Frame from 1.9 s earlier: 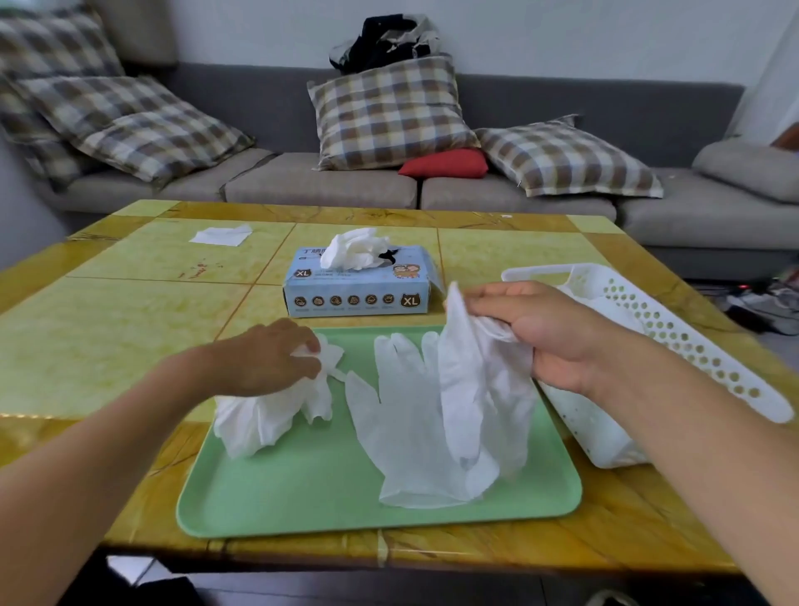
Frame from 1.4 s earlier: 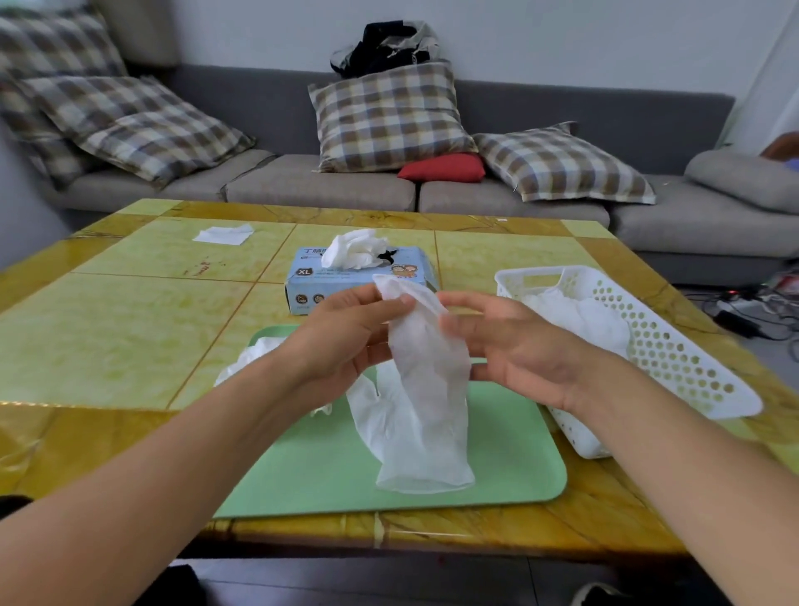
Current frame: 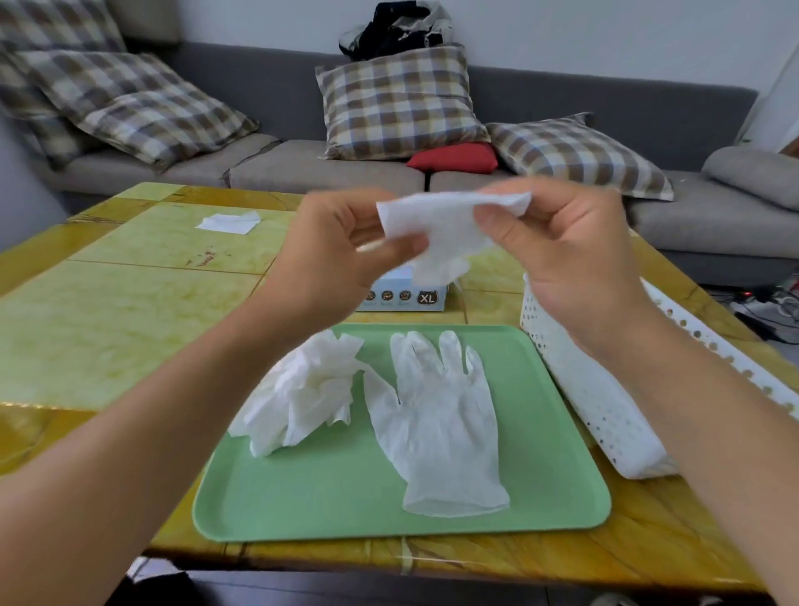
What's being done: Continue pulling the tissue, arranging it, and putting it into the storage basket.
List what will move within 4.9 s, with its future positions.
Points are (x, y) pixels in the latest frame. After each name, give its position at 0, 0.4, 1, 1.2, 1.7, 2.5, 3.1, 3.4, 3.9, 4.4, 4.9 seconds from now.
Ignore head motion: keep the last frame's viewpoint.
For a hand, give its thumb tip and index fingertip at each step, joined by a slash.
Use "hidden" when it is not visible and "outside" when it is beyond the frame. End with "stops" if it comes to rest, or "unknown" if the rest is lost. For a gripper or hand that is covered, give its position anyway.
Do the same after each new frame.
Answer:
white disposable glove: (439, 425) (439, 425) (439, 425) (439, 425) (450, 428) (509, 294) (704, 261) (742, 298) (665, 279) (660, 357) (616, 378)
white disposable glove: (444, 231) (429, 356) (444, 402) (445, 413) (439, 398) (488, 284) (669, 255) (720, 292) (660, 272) (665, 352) (619, 369)
left hand: (425, 244)/(434, 219) (403, 391)/(417, 389) (414, 450)/(433, 454) (402, 472)/(420, 468) (442, 523)/(444, 437) (488, 166)/(520, 186) (684, 127)/(675, 134) (697, 159)/(684, 163) (649, 285)/(638, 277) (684, 438)/(679, 435) (603, 351)/(595, 318)
right hand: (481, 211)/(474, 197) (471, 399)/(459, 402) (498, 457)/(483, 462) (496, 508)/(484, 477) (476, 450)/(479, 453) (543, 207)/(509, 201) (735, 153)/(688, 131) (754, 162)/(713, 153) (694, 298)/(687, 285) (727, 417)/(692, 417) (613, 376)/(591, 307)

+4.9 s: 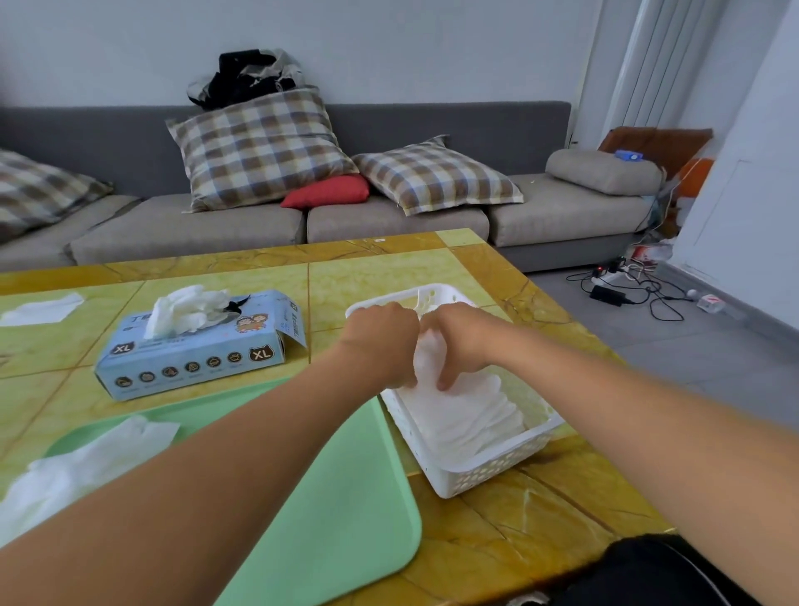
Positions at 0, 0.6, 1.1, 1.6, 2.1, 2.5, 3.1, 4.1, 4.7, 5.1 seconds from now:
white disposable glove: hidden hidden hidden hidden (193, 501) (189, 444) (202, 428) (194, 421) (192, 444) (196, 468)
left hand: (418, 372)/(404, 343) (427, 402)/(405, 357) (172, 371)/(179, 351) (91, 554)/(140, 451) (81, 472)/(72, 464) (211, 449)/(219, 373) (219, 419)/(240, 413) (239, 401)/(214, 331) (190, 391)/(222, 377) (209, 393)/(237, 405)
right hand: (438, 392)/(417, 328) (451, 424)/(427, 341) (206, 401)/(206, 385) (162, 501)/(155, 503) (242, 444)/(258, 467) (242, 345)/(193, 389) (228, 449)/(223, 400) (247, 353)/(231, 358) (246, 343)/(230, 355) (239, 382)/(243, 397)

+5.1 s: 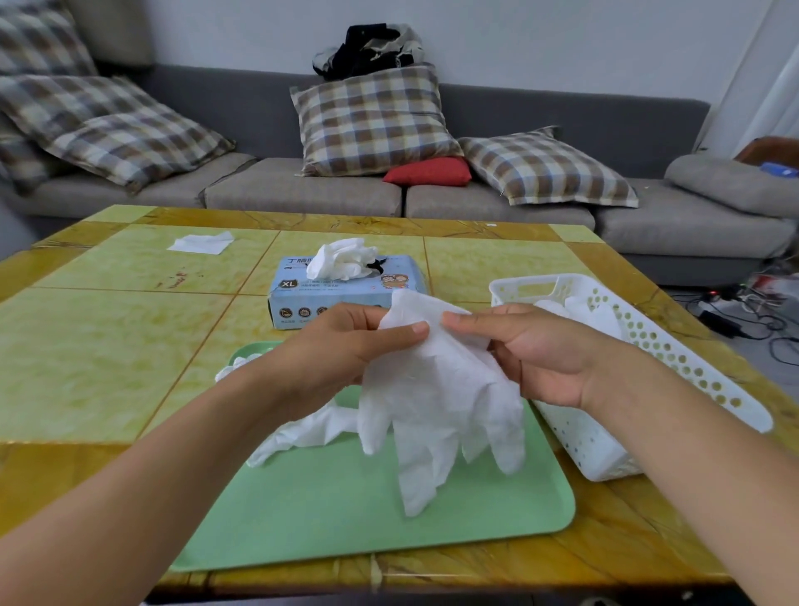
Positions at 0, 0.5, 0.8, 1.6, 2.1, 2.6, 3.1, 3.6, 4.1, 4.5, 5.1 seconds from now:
white disposable glove: (437, 390) (415, 294) (413, 391) (430, 445) (426, 442) (423, 448) (419, 458) stops
white disposable glove: hidden hidden hidden hidden hidden hidden (267, 380) (351, 286) (420, 359) (412, 355) (415, 310)
left hand: (425, 330)/(433, 348) (396, 256)/(415, 246) (399, 432)/(399, 418) (392, 516)/(412, 511) (397, 506)/(400, 505) (393, 504)/(400, 502) (253, 446)/(281, 354) (280, 415)/(291, 325) (387, 330)/(410, 341) (398, 382)/(422, 359) (372, 279)/(426, 330)
right hand: (445, 327)/(427, 343) (451, 262)/(449, 259) (437, 432)/(449, 429) (391, 368)/(392, 355) (397, 348)/(389, 327) (386, 367)/(377, 350) (276, 361)/(283, 361) (378, 229)/(346, 230) (445, 321)/(421, 334) (446, 263)/(425, 271) (430, 314)/(425, 302)

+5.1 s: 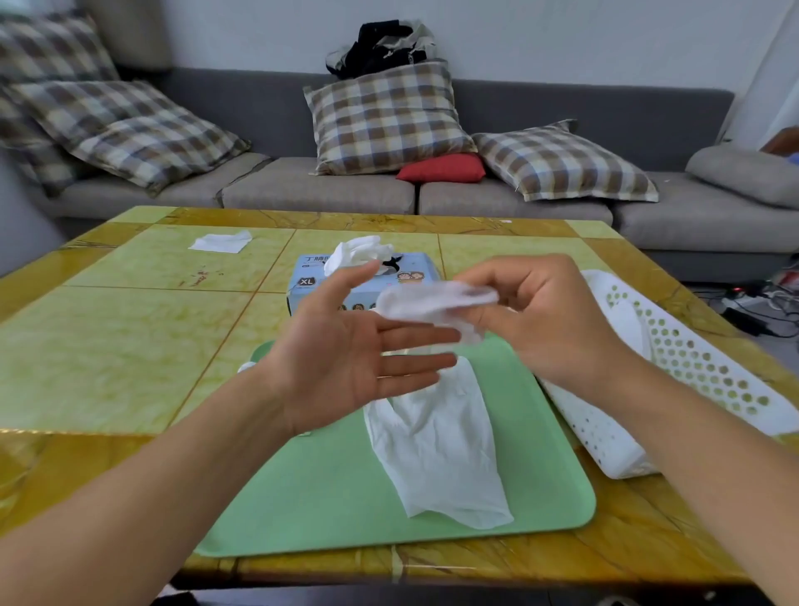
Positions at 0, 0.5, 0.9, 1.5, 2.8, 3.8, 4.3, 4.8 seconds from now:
white disposable glove: (437, 437) (437, 437) (437, 437) (437, 437) (442, 460) (420, 371) (603, 276) (693, 304)
white disposable glove: (434, 306) (440, 359) (427, 309) (431, 380) (438, 426) (420, 364) (599, 270) (689, 296)
left hand: (392, 276)/(445, 327) (425, 304)/(444, 305) (395, 245)/(419, 245) (408, 409)/(426, 404) (429, 537)/(424, 502) (409, 282)/(426, 280) (610, 128)/(622, 156) (685, 151)/(657, 175)
right hand: (450, 311)/(444, 298) (475, 300)/(455, 290) (450, 258)/(450, 245) (460, 415)/(448, 416) (487, 507)/(491, 503) (455, 304)/(428, 296) (658, 133)/(603, 140) (718, 166)/(687, 168)

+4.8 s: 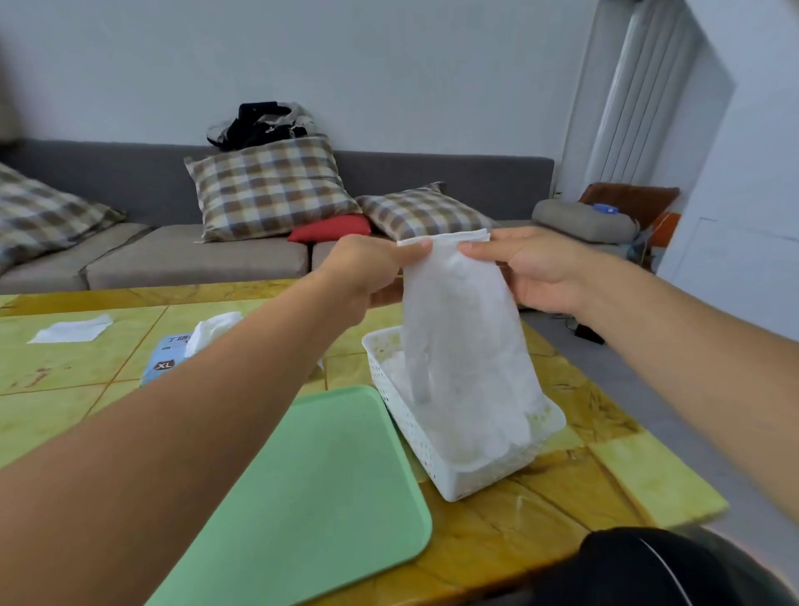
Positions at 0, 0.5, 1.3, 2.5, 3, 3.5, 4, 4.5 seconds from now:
white disposable glove: (464, 350) (453, 341) (452, 399) hidden hidden hidden hidden hidden
white disposable glove: (464, 344) (449, 336) (445, 397) hidden hidden hidden hidden hidden
white disposable glove: hidden hidden hidden (218, 439) (256, 463) (257, 460) (280, 418) (265, 460)
white disposable glove: hidden hidden hidden (156, 461) (195, 418) (160, 432) (100, 444) (100, 444)
left hand: (434, 243)/(428, 257) (443, 349)/(437, 354) (437, 413)/(408, 389) (209, 463)/(205, 447) (236, 414)/(263, 420) (147, 407)/(162, 419) (258, 388)/(267, 376) (254, 408)/(258, 368)
right hand: (459, 250)/(451, 249) (471, 351)/(464, 341) (446, 444)/(413, 390) (228, 410)/(211, 424) (238, 459)/(241, 432) (279, 423)/(272, 435) (272, 389)/(263, 373) (260, 411)/(245, 401)

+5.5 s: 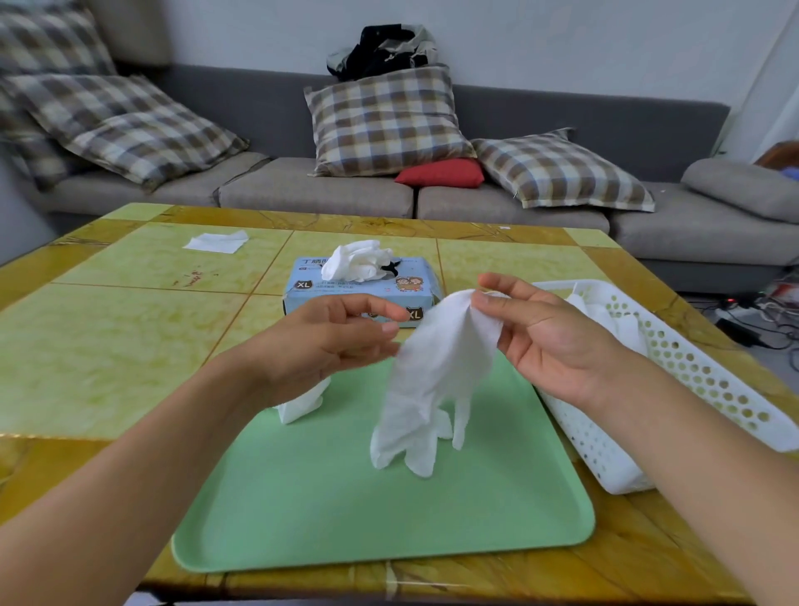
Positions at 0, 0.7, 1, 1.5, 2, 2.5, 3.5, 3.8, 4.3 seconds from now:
white disposable glove: (433, 375) (423, 397) (412, 456) (423, 373) (423, 455) (417, 454) (425, 449) stops
left hand: (405, 333)/(407, 321) (420, 374)/(437, 366) (401, 398)/(401, 393) (385, 385)/(408, 380) (381, 502)/(397, 494) (413, 424)/(399, 387) (434, 448)/(426, 387) (429, 447)/(425, 386) (427, 445)/(422, 381)
right hand: (479, 301)/(477, 277) (427, 388)/(404, 376) (425, 414)/(411, 400) (465, 378)/(449, 372) (475, 491)/(462, 491) (440, 440)/(469, 408) (449, 377)/(429, 357) (417, 362)/(429, 367) (422, 364)/(426, 340)

